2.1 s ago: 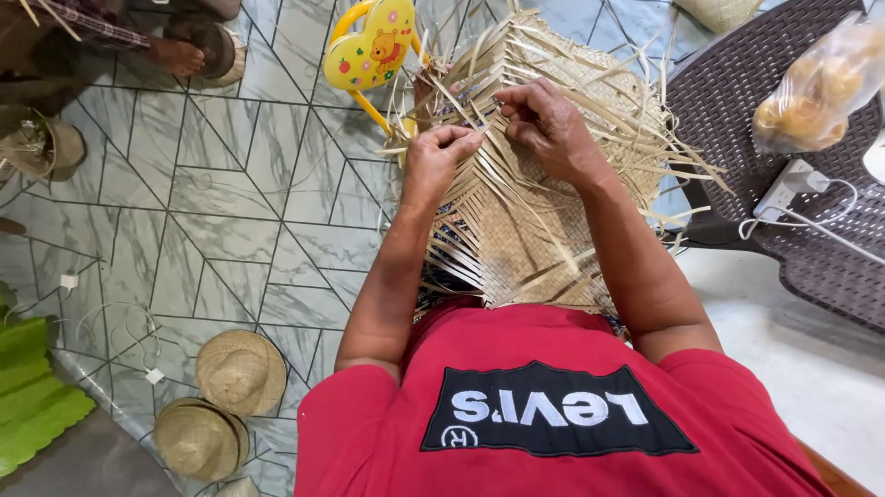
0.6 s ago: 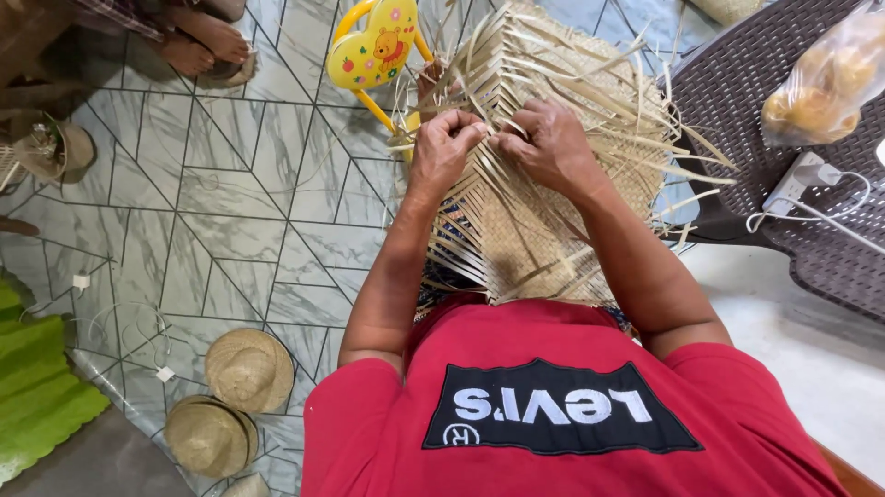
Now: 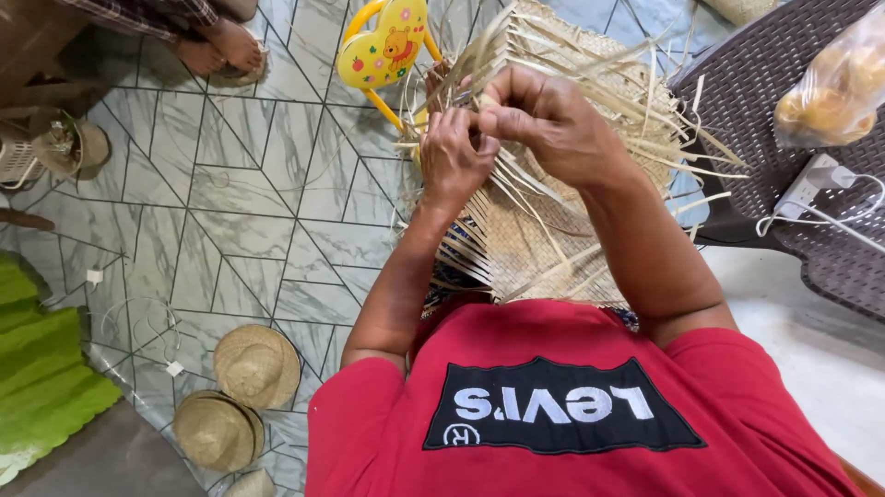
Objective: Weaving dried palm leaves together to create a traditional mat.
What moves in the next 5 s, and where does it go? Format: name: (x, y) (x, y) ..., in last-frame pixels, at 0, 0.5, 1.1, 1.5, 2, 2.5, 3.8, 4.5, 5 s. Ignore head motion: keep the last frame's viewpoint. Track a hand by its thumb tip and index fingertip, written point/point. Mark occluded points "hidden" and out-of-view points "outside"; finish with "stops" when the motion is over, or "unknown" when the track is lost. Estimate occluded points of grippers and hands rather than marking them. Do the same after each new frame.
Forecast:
left hand: (485, 132)/(474, 133) (482, 130)/(482, 128) (489, 118)/(485, 130) (482, 113)/(477, 129) (491, 118)/(482, 125) (488, 122)/(478, 103) (393, 46)/(414, 54) (379, 94)/(387, 94) (486, 113)/(486, 91)
right hand: (482, 122)/(483, 120) (474, 102)/(480, 102) (514, 137)/(517, 136) (507, 131)/(528, 117) (498, 102)/(500, 115) unknown

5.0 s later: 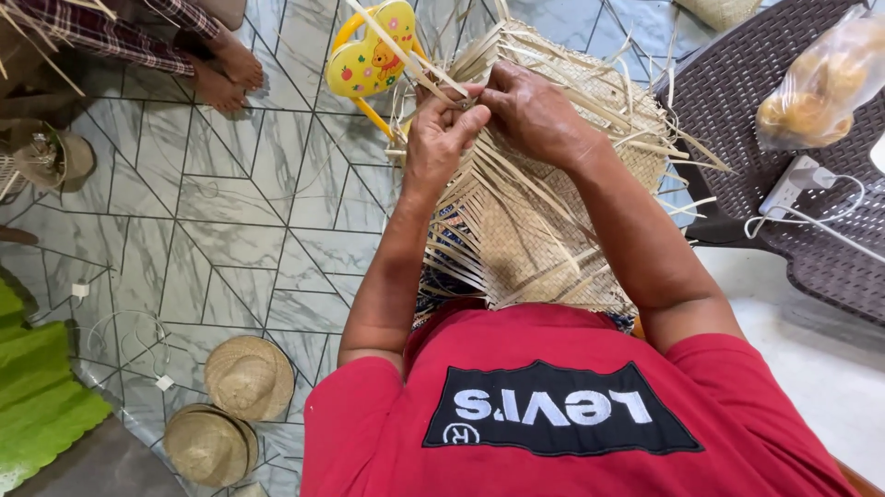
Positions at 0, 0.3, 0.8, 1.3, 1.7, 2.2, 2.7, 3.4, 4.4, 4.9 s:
woven palm leaf mat: (545, 174) (544, 176) (545, 171) (548, 174) (549, 172) (548, 172) (546, 172) (541, 165) (548, 154) (539, 166)
left hand: (483, 115)/(482, 94) (449, 109)/(459, 108) (437, 98)/(450, 98) (459, 101)/(456, 132) (470, 138)/(469, 133) (474, 132)/(468, 131) (481, 105)/(467, 122) (471, 127)/(471, 126) (469, 129)/(467, 120) (461, 134)/(464, 129)
right hand: (488, 112)/(462, 96) (491, 113)/(494, 115) (468, 181)/(478, 182) (517, 122)/(504, 109) (503, 131)/(483, 110) (500, 138)/(487, 122) (495, 141)/(485, 127) (508, 140)/(491, 127) (511, 145)/(500, 132) (511, 94)/(494, 100)

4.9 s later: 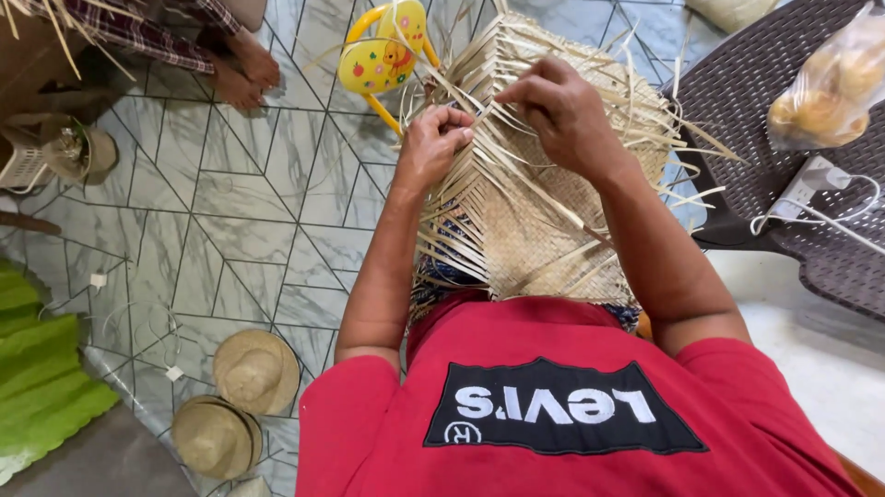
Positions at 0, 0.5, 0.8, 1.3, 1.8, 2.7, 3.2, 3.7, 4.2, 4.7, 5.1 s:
left hand: (467, 136)/(469, 130) (462, 135)/(468, 128) (462, 134)/(469, 127) (463, 130)/(473, 127) (475, 128)/(474, 127) (481, 134)/(477, 133) (478, 129)/(476, 128) (485, 132)/(483, 132) (482, 121)/(483, 130) stops
right hand: (517, 96)/(500, 103) (467, 104)/(471, 106) (467, 97)/(465, 99) (477, 116)/(490, 121) (522, 133)/(516, 132) (474, 72)/(475, 94) (485, 106)/(489, 104) (492, 101)/(495, 98) (513, 126)/(515, 130) (504, 136)/(522, 135) (507, 132)/(514, 128)

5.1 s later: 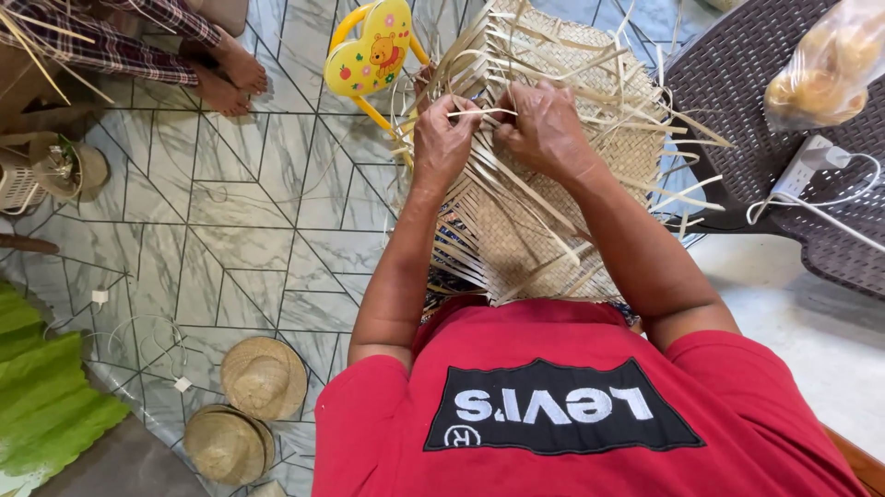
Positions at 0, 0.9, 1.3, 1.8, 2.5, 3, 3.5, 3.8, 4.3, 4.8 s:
left hand: (477, 115)/(475, 120) (475, 117)/(471, 95) (481, 103)/(472, 105) (346, 29)/(363, 35) (437, 125)/(439, 120) (459, 126)/(449, 124) (434, 113)/(429, 115) (448, 117)/(466, 93) (473, 123)/(476, 106) (466, 136)/(465, 118)

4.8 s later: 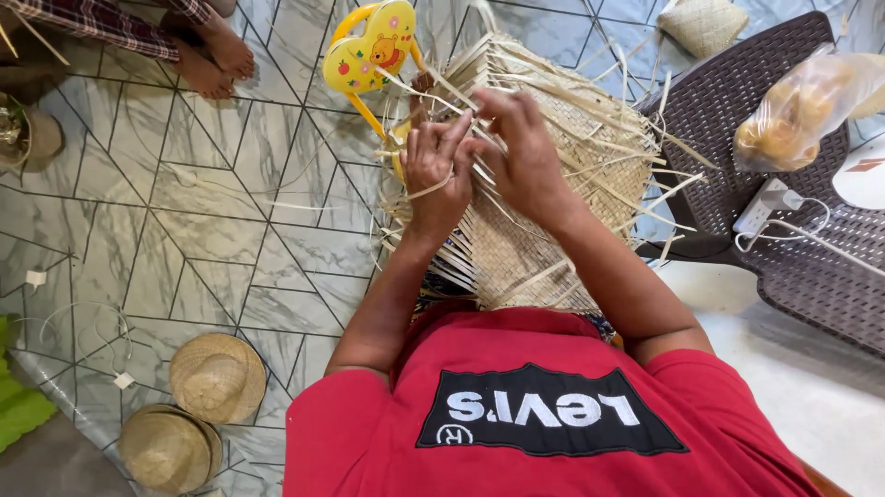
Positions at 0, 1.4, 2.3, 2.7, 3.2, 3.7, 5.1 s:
woven palm leaf mat: (532, 179) (536, 184) (530, 182) (535, 173) (532, 179) (537, 189) (524, 206)
left hand: (471, 141)/(471, 124) (465, 133)/(462, 134) (457, 129)/(455, 131) (441, 129)/(439, 131) (433, 148)/(431, 151) (452, 174)/(448, 175) (451, 173)/(454, 170)
right hand: (469, 140)/(470, 105) (496, 290)/(503, 287) (529, 283)/(510, 270) (529, 286)/(514, 271) (550, 296)/(520, 279) (550, 218)/(526, 182) (490, 206)/(491, 197)

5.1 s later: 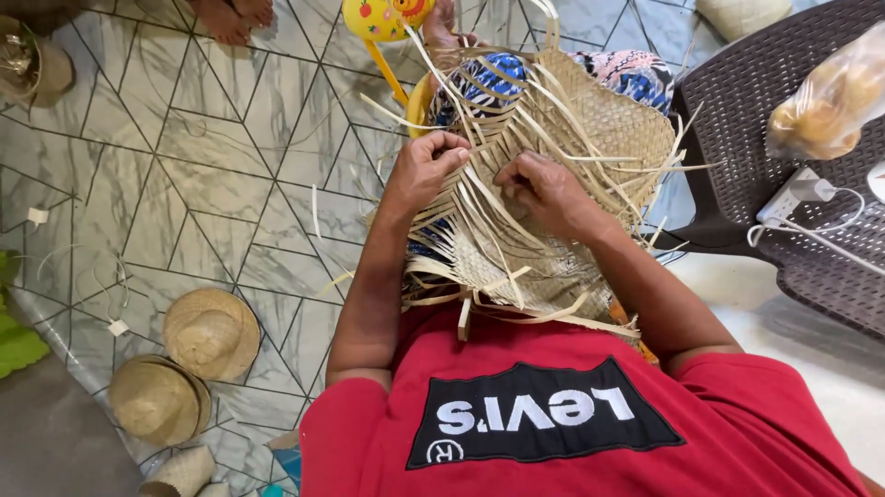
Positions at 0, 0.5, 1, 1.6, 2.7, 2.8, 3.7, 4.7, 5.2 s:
woven palm leaf mat: (542, 196) (541, 207) (542, 212) (548, 196) (542, 212) (544, 214) (541, 207) stops
right hand: (506, 194)/(508, 184) (481, 131)/(487, 132) (484, 135)/(487, 139) (483, 190)/(484, 187) (493, 95)/(482, 110) (502, 78)/(487, 88) (476, 145)/(485, 146) (474, 92)/(482, 100) (482, 125)/(488, 130)

